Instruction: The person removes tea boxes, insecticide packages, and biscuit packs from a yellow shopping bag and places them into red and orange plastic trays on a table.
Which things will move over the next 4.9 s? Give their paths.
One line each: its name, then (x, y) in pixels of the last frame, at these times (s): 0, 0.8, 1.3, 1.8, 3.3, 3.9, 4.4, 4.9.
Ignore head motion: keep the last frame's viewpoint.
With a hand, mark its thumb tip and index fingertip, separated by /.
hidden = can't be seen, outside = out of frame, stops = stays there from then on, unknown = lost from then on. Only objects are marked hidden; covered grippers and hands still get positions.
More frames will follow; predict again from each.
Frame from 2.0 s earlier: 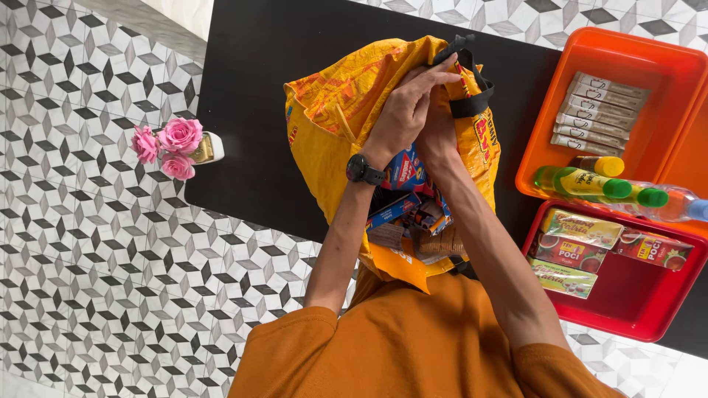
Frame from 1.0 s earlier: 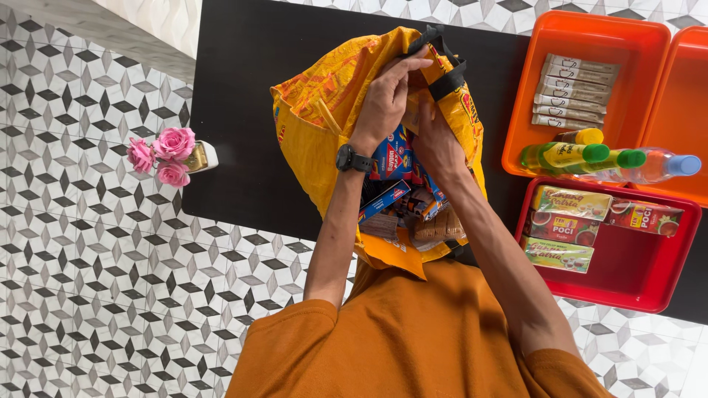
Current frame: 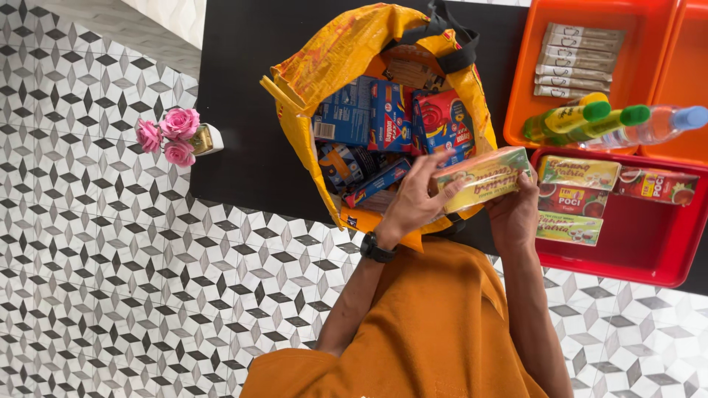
yellow Gunung Satria tea box: (482, 179) (538, 233) (646, 255) (670, 247) (693, 259) (681, 254) (662, 261) (633, 264)
left hand: (461, 184)/(454, 152) (517, 221)/(507, 206) (635, 251)/(611, 214) (646, 249)/(604, 212) (683, 276)/(650, 226) (671, 272)/(640, 220) (640, 275)/(623, 220) (613, 277)/(595, 223)
right hand: (525, 172)/(509, 163) (574, 229)/(569, 213) outside/(671, 240) outside/(673, 235) (682, 282)/outside outside (662, 288)/outside (659, 285)/(687, 253)

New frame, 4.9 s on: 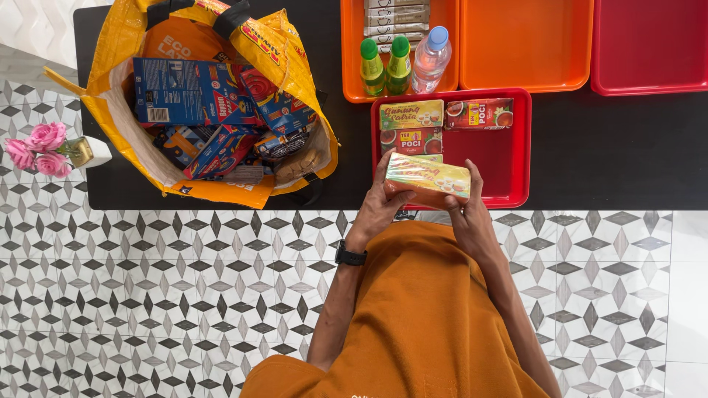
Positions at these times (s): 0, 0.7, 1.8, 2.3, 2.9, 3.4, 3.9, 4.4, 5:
yellow Gunung Satria tea box: (428, 179) (443, 182) (491, 165) (490, 155) (499, 152) (493, 152) (491, 154) (492, 151) (483, 146)
left hand: (415, 195)/(391, 149) (420, 190)/(403, 153) (476, 185)/(451, 139) (482, 176)/(453, 140) (493, 175)/(460, 135) (475, 153)/(458, 144) (451, 145)/(452, 140) (466, 159)/(451, 145) (462, 157)/(445, 142)
right hand: (447, 193)/(471, 161) (451, 201)/(481, 165) (496, 183)/(518, 141) (504, 179)/(523, 119) (504, 174)/(525, 123) (511, 150)/(520, 118) (530, 135)/(511, 129) (513, 142)/(514, 149) (506, 142)/(497, 145)

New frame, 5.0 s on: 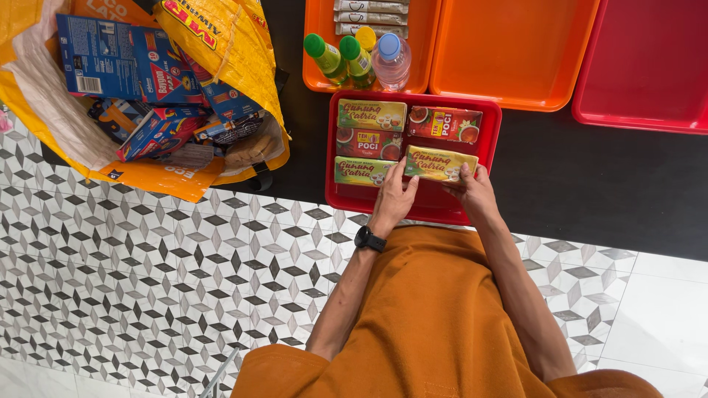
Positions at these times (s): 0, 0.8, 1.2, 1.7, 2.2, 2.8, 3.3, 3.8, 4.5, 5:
yellow Gunung Satria tea box: (441, 166) (434, 159) stops
left hand: (417, 175)/(404, 155) (414, 173)/(407, 156) (422, 184)/(419, 164) (424, 185)/(423, 163) (423, 185)/(422, 162) (391, 169)/(391, 147) (381, 177)/(381, 157) (378, 178)/(377, 158) (417, 189)/(416, 164) (417, 189)/(418, 166)
right hand: (468, 163)/(461, 163) (455, 167)/(477, 151) (462, 137)/(476, 123) (458, 150)/(476, 139) (456, 158)/(464, 157) outside outside outside (450, 169)/(471, 154) (459, 153)/(477, 133)

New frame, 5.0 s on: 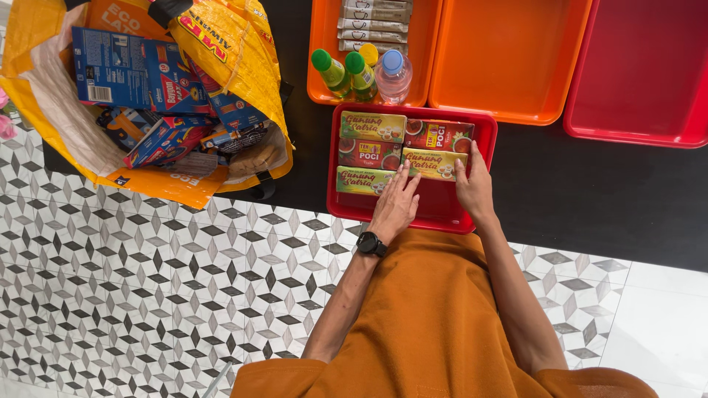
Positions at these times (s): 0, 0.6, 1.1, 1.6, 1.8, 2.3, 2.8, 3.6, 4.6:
clear plastic biscuit pack: (253, 161) (253, 161) (253, 161) (253, 161) (253, 161) (253, 161) (253, 161) (275, 166) (243, 147)
left hand: (417, 196)/(418, 173) (388, 188)/(381, 160) (370, 190)/(350, 163) (390, 191)/(350, 158) (387, 190)/(351, 160) (359, 194)/(334, 161) (265, 173)/(269, 155) (276, 181)/(269, 152) (208, 129)/(238, 121)
right hand: (458, 161)/(475, 142) (449, 173)/(482, 147) (446, 182)/(476, 161) (439, 188)/(462, 175) (440, 188)/(462, 177) (431, 186)/(461, 178) (308, 189)/(316, 178) (274, 176)/(278, 163) (241, 154)/(253, 155)

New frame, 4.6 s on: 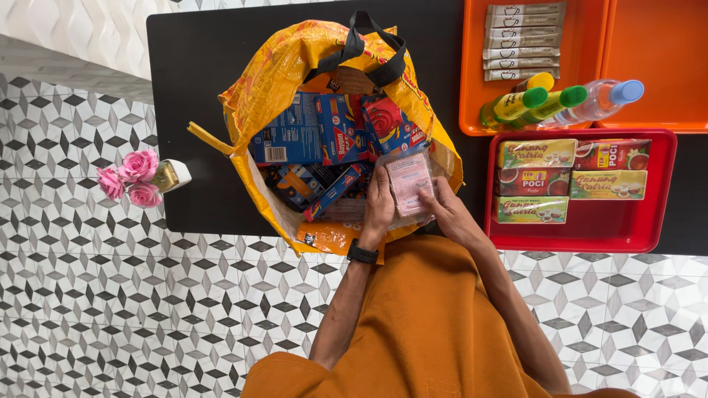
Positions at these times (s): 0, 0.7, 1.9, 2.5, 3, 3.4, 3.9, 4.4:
clear plastic biscuit pack: (409, 184) (427, 171) (423, 201) (445, 215) (480, 233) (522, 218) (530, 220) (568, 227)
left hand: (379, 169)/(393, 157) (406, 165)/(408, 147) (411, 193)/(418, 182) (415, 195)/(417, 214) (447, 210)/(461, 221) (508, 220)/(480, 193) (508, 219)/(515, 202) (556, 219)/(550, 203)
right hand: (423, 192)/(421, 190) (432, 175)/(438, 169) (436, 199)/(439, 181) (483, 200)/(461, 196) (489, 232)/(491, 216) (524, 233)/(549, 213) (531, 253)/(537, 224) (590, 212)/(581, 198)

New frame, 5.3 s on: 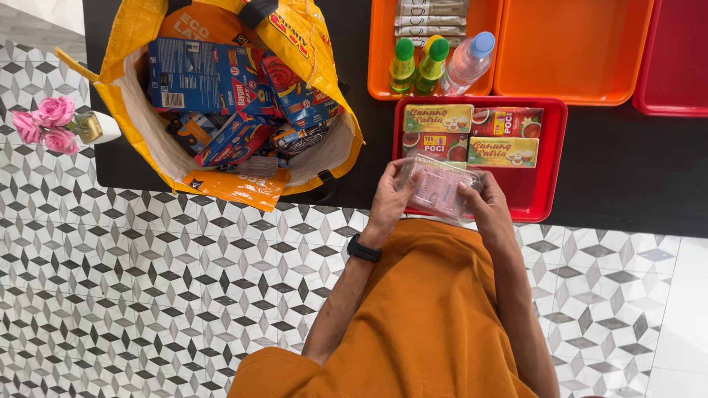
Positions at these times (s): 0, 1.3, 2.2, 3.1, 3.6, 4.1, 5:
clear plastic biscuit pack: (440, 189) (416, 213) (482, 204) (509, 195) (516, 199) (514, 197) (504, 202)
left hand: (418, 175)/(416, 160) (402, 188)/(406, 171) (446, 177)/(455, 183) (465, 172)/(480, 184) (478, 172)/(483, 188) (474, 175)/(480, 181) (487, 196)/(471, 176)
right hand: (464, 185)/(461, 178) (446, 201)/(434, 198) (527, 187)/(503, 197) (556, 171)/(528, 182) (558, 173)/(537, 187) (557, 174)/(539, 189) (541, 183)/(531, 199)

